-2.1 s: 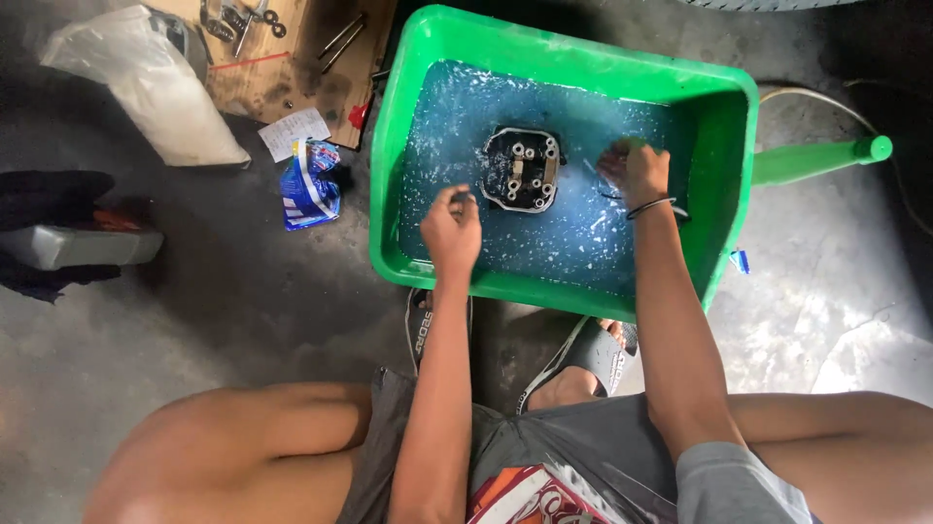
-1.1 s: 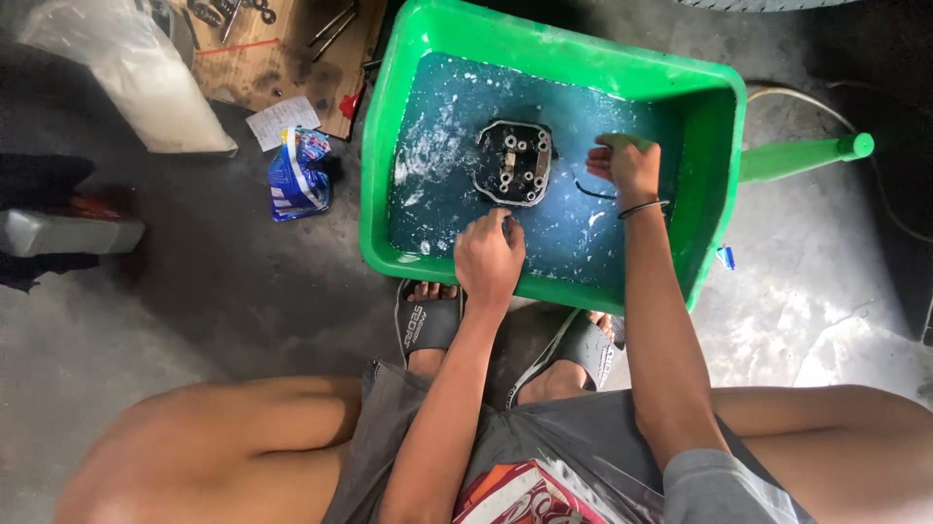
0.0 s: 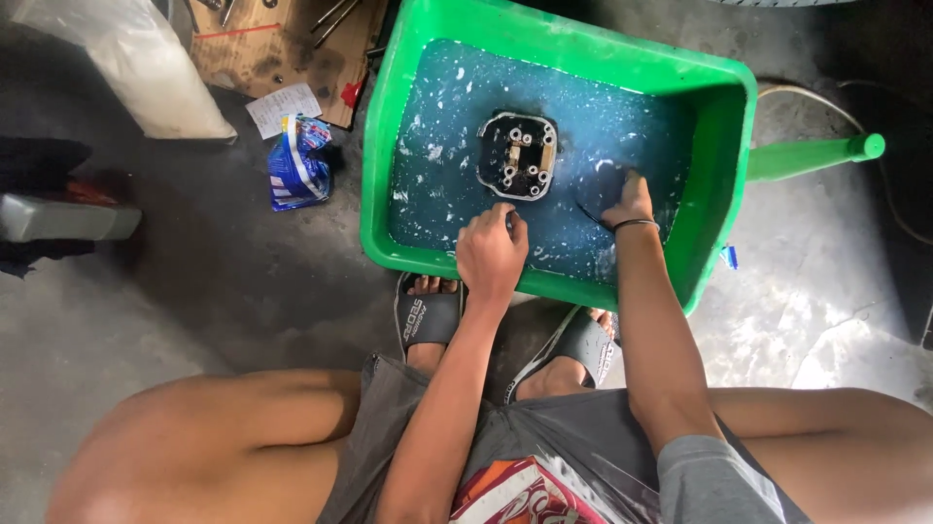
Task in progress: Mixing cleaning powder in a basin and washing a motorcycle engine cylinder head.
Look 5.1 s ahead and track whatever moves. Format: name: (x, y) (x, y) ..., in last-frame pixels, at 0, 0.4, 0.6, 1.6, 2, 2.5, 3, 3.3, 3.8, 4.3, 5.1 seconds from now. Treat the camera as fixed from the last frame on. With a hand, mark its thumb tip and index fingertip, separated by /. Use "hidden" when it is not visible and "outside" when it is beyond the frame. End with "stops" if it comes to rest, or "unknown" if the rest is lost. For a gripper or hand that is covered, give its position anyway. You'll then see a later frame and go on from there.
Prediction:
small dark scrubbing piece: (510, 221) (511, 220) (512, 220) (513, 220) (511, 224) (513, 219) (498, 212) (501, 208) (526, 232) (529, 228) (539, 238)
left hand: (510, 216)/(510, 214) (510, 219)/(510, 215) (510, 218)/(511, 214) (511, 218)/(511, 215) (507, 219)/(507, 216) (513, 220)/(513, 217) (506, 209)/(504, 206) (510, 210)/(509, 203) (532, 231)/(530, 225) (533, 229)/(530, 225) (543, 235)/(536, 243)
right hand: (604, 196)/(616, 175) (628, 103)/(618, 124) (626, 81)/(624, 129) (592, 115)/(592, 132) (609, 139)/(604, 147) (559, 132)/(553, 127) (598, 152)/(590, 147) (607, 185)/(603, 190) (569, 110)/(550, 130) (561, 142)/(562, 138) (576, 139)/(561, 162)

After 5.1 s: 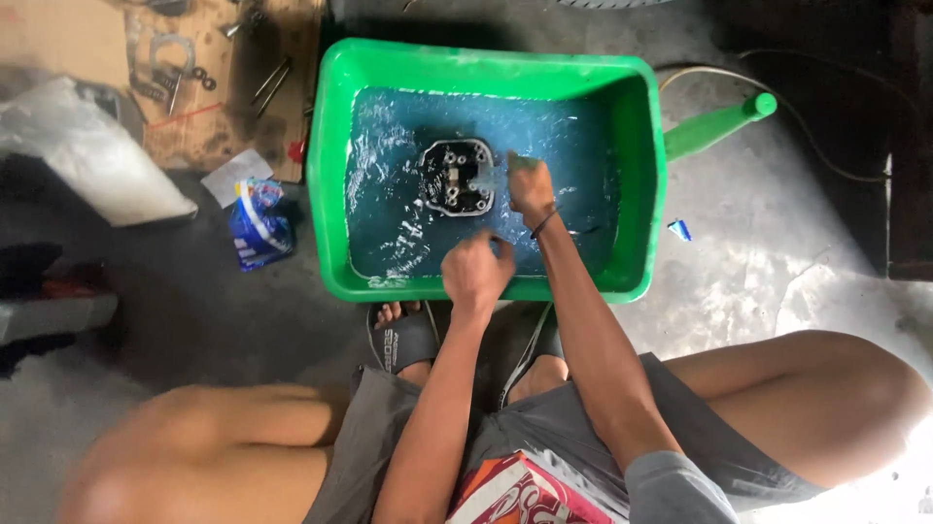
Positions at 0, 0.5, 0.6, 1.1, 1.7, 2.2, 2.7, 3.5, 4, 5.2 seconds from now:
small dark scrubbing piece: (496, 247) (505, 252) (503, 250) (502, 253) (466, 244) (437, 240) (440, 235) stops
left hand: (499, 244)/(494, 253) (508, 247)/(496, 268) (506, 245)/(496, 267) (505, 250)/(499, 267) (478, 237)/(472, 252) (442, 233)/(438, 246) (441, 229)/(439, 241) (441, 224)/(435, 251) (442, 228)/(439, 239) (442, 229)/(440, 242)
right hand: (513, 152)/(505, 174) (470, 141)/(457, 154) (508, 131)/(495, 143) (551, 164)/(540, 169) (525, 166)/(515, 172) (523, 156)/(511, 165) (534, 157)/(546, 158) (533, 161)/(543, 162) (533, 158)/(541, 161) (532, 165)/(538, 166)

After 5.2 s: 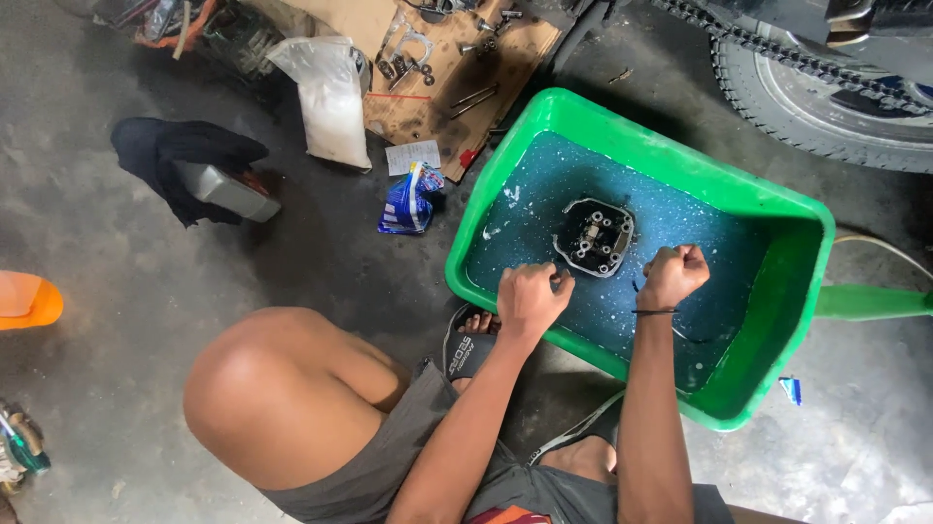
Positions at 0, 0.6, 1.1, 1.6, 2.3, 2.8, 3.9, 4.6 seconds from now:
right hand: (665, 260)/(672, 263) (665, 260)/(673, 263) (675, 253)/(661, 255) (672, 249)/(667, 253) (688, 244)/(690, 244) (709, 252)/(712, 258) (673, 229)/(659, 235) (614, 170)/(598, 177)

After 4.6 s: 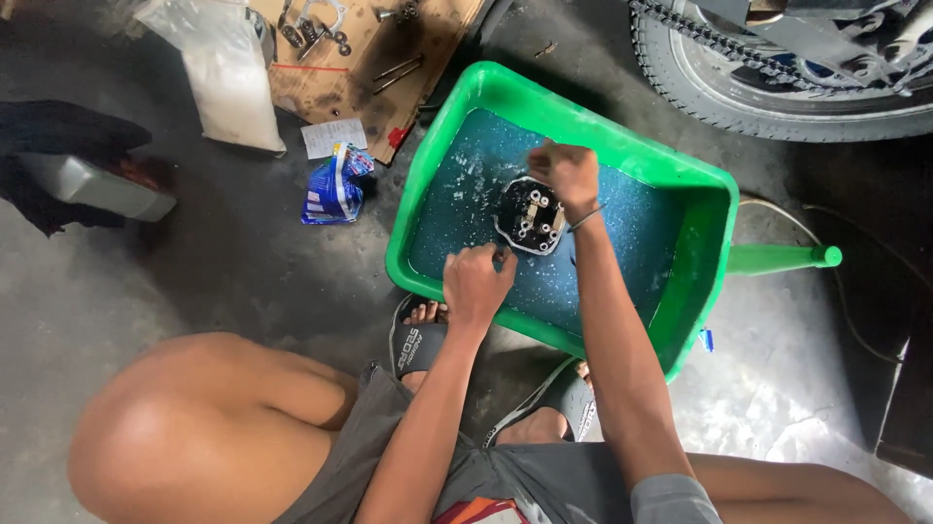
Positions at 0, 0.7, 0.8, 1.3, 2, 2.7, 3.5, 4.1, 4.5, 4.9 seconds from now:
right hand: (547, 142)/(532, 150) (606, 208)/(609, 207) (605, 216)/(608, 214) (598, 210)/(592, 219) (584, 148)/(562, 187) (601, 130)/(542, 177) (636, 195)/(599, 212) (618, 219)/(601, 223) (613, 213)/(610, 221) (547, 173)/(549, 188)

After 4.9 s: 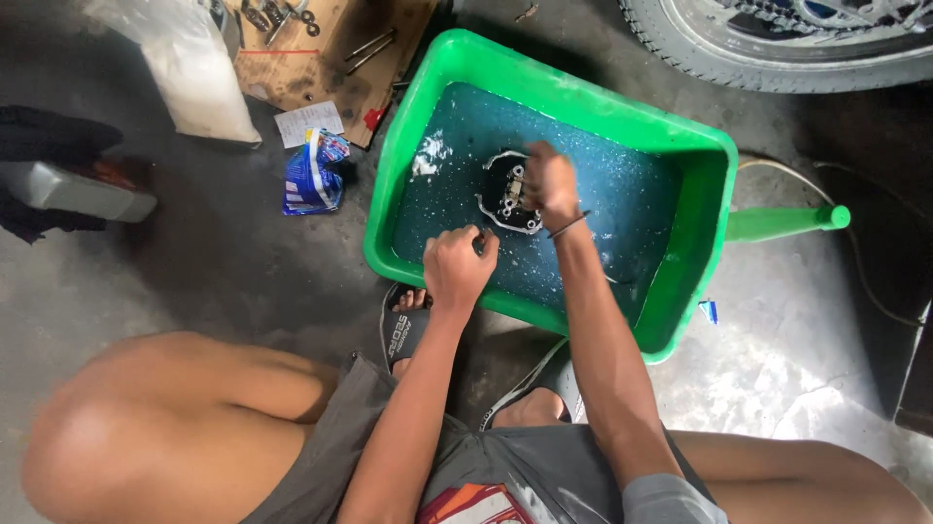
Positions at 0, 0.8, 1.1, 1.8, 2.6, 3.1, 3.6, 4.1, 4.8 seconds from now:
right hand: (531, 147)/(533, 164) (647, 177)/(622, 177) (624, 186)/(602, 184) (608, 168)/(605, 195) (505, 168)/(523, 190) (545, 193)/(561, 205) (589, 204)/(613, 215) (592, 210)/(610, 215) (585, 200)/(609, 207)

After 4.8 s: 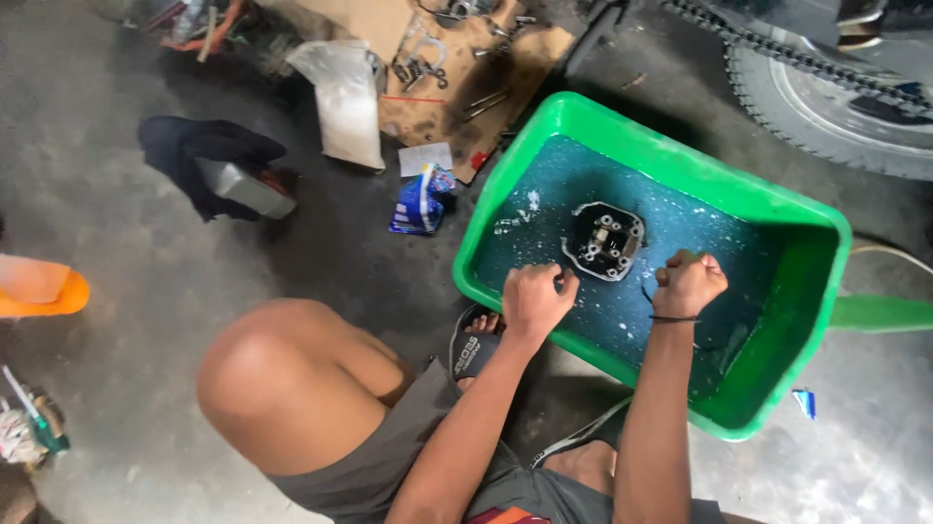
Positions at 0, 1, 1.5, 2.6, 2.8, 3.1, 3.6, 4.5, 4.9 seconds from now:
right hand: (673, 261)/(699, 272) (680, 267)/(696, 280) (697, 267)/(694, 272) (697, 244)/(676, 241) (691, 253)/(676, 250) (699, 230)/(690, 222) (613, 175)/(595, 187) (715, 259)/(704, 261) (707, 243)/(689, 239)

